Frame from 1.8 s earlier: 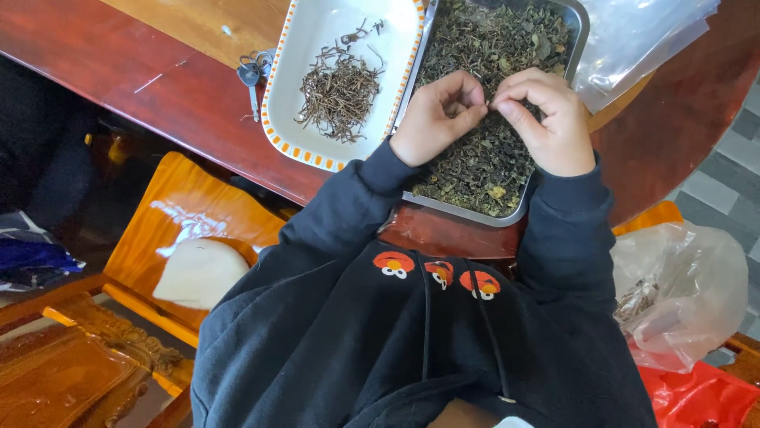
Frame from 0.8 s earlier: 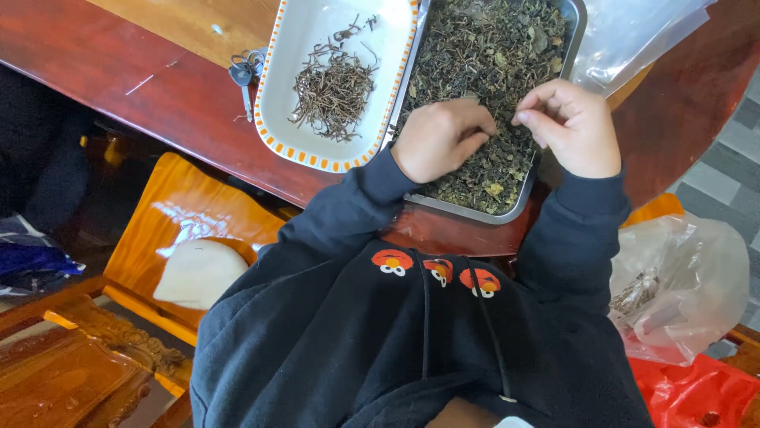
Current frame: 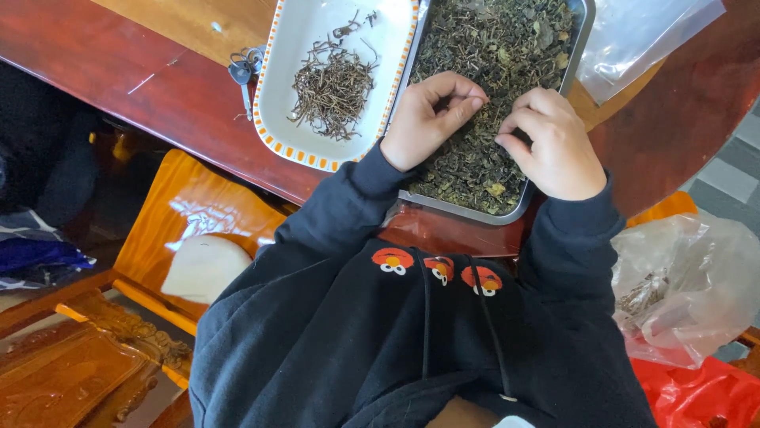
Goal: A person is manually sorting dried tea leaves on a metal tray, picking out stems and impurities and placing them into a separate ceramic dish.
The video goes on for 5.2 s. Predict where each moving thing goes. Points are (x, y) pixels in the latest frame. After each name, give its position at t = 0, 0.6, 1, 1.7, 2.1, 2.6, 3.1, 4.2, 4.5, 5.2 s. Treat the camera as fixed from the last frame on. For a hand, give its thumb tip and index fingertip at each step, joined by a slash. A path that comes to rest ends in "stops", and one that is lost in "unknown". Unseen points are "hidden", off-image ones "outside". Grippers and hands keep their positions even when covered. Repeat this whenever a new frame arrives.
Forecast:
small bunch of brown tea stems: (484, 101) hidden hidden hidden hidden hidden (490, 110) (483, 117) (454, 95) (407, 115)
left hand: (480, 102)/(483, 102) (482, 108)/(480, 113) (483, 103)/(468, 114) (477, 98)/(467, 109) (470, 94)/(460, 106) (483, 104)/(475, 112) (483, 115)/(480, 114) (478, 119)/(480, 117) (468, 101)/(462, 105) (417, 93)/(422, 86)
right hand: (500, 132)/(508, 134) (522, 120)/(520, 127) (511, 108)/(512, 114) (510, 111)/(512, 119) (533, 94)/(535, 104) (499, 104)/(502, 111) (489, 113)/(500, 100) (481, 117)/(492, 115) (484, 118)/(487, 119) (460, 152)/(464, 151)

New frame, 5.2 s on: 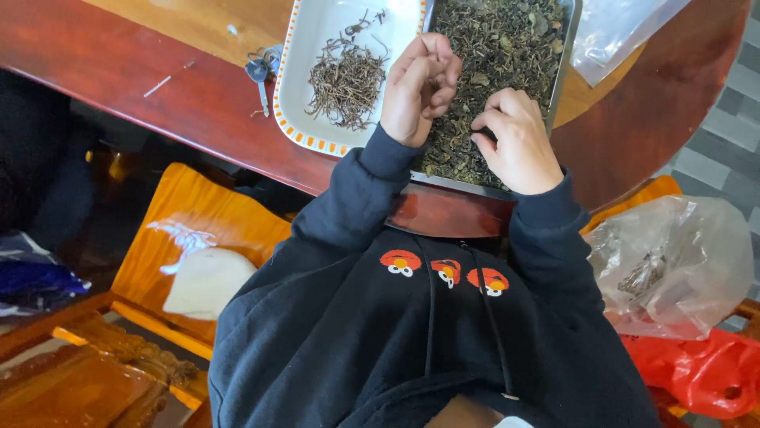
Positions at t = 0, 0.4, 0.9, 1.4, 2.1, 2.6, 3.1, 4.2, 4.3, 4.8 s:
metal tray of dried tea leaves: (489, 82) (489, 82) (489, 82) (489, 82) (489, 82) (489, 82) (484, 83) (518, 144) (519, 147) (529, 158)
small bunch of brown tea stems: (432, 88) (448, 90) (474, 101) (478, 124) hidden hidden hidden hidden hidden hidden
left hand: (441, 67)/(447, 58) (460, 62)/(467, 68) (498, 109)/(489, 108) (490, 97)/(496, 102) (376, 56)/(380, 70) (351, 79)/(346, 62) (388, 146)/(385, 133) (443, 23)/(448, 15) (437, 24)/(442, 12) (440, 9)/(442, 7)
right hand: (475, 131)/(479, 129) (492, 117)/(491, 118) (491, 116)/(491, 119) (506, 102)/(490, 101) (555, 139)/(550, 133) (598, 74)/(592, 68) outside (626, 105)/(627, 98) (628, 110)/(628, 103) (639, 143)/(642, 137)

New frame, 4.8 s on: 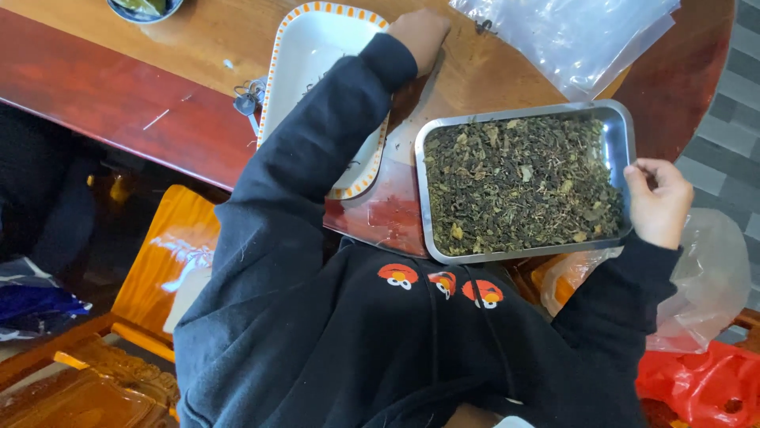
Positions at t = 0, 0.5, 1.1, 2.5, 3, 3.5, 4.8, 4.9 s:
metal tray of dried tea leaves: (526, 181) (524, 152) (490, 140) (490, 147) (478, 139) (464, 136) (468, 156) (468, 156)
white ceramic dish with orange-striped rim: (328, 100) (328, 100) (328, 100) (328, 100) (328, 100) (328, 100) (342, 121) (341, 121)
left hand: (434, 42)/(436, 40) (402, 57)/(418, 54) (507, 126)/(524, 137) unknown
right hand: (632, 170)/(635, 164) (610, 217)/(610, 221) (521, 232)/(518, 235) (511, 252)/(504, 262) (484, 245)/(459, 252) (471, 234)/(440, 254) (449, 261)/(429, 261) (447, 274)/(427, 268)

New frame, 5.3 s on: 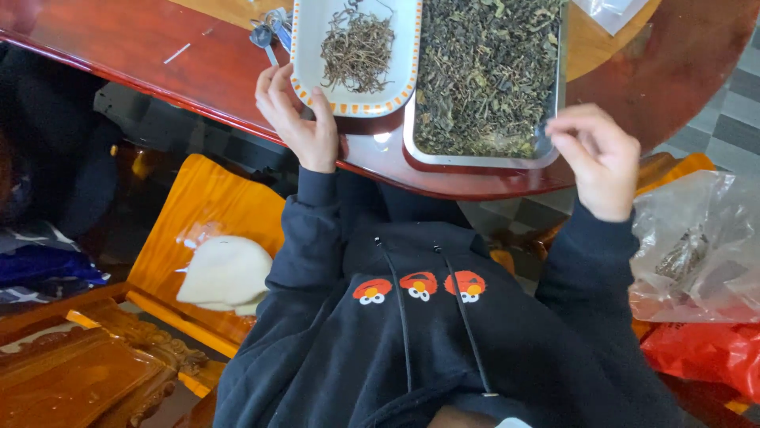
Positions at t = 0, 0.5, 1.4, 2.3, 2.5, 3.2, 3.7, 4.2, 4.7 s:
left hand: (313, 86)/(293, 67) (476, 144)/(481, 143) (444, 137)/(456, 136) (444, 140)/(457, 136) (439, 135)/(455, 134) (472, 134)/(474, 135) (485, 131)/(477, 133) (478, 128)/(482, 131) (522, 129)/(515, 137)
right hand: (554, 130)/(551, 128) (493, 101)/(490, 104) (495, 144)/(502, 142) (501, 131)/(501, 125) (490, 140)/(495, 136) (523, 122)/(528, 120) (538, 93)/(542, 98) stops

